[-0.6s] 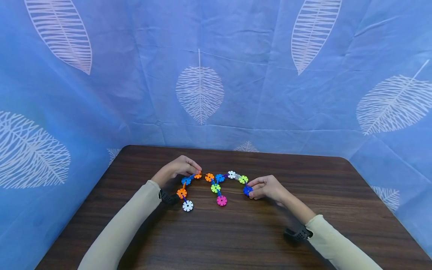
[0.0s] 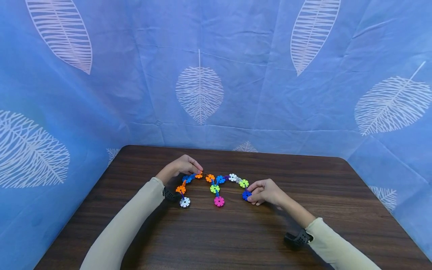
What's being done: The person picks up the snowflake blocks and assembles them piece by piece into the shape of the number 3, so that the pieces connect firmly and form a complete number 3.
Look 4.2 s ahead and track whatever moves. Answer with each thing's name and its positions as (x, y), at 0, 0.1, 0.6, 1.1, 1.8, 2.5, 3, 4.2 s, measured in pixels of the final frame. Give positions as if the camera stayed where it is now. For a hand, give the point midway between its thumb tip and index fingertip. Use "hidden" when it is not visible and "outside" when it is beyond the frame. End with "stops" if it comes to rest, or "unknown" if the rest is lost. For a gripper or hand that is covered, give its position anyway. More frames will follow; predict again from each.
colorful snowflake block number 3: (218, 181) (218, 182) (218, 181) (218, 181) (225, 182) (235, 184) (234, 185) (238, 188)
left hand: (206, 171) (205, 171) (192, 174) (185, 187) (196, 178) (211, 167) (203, 168) (214, 171)
right hand: (252, 196) (253, 196) (258, 183) (250, 182) (255, 193) (257, 206) (260, 196) (256, 201)

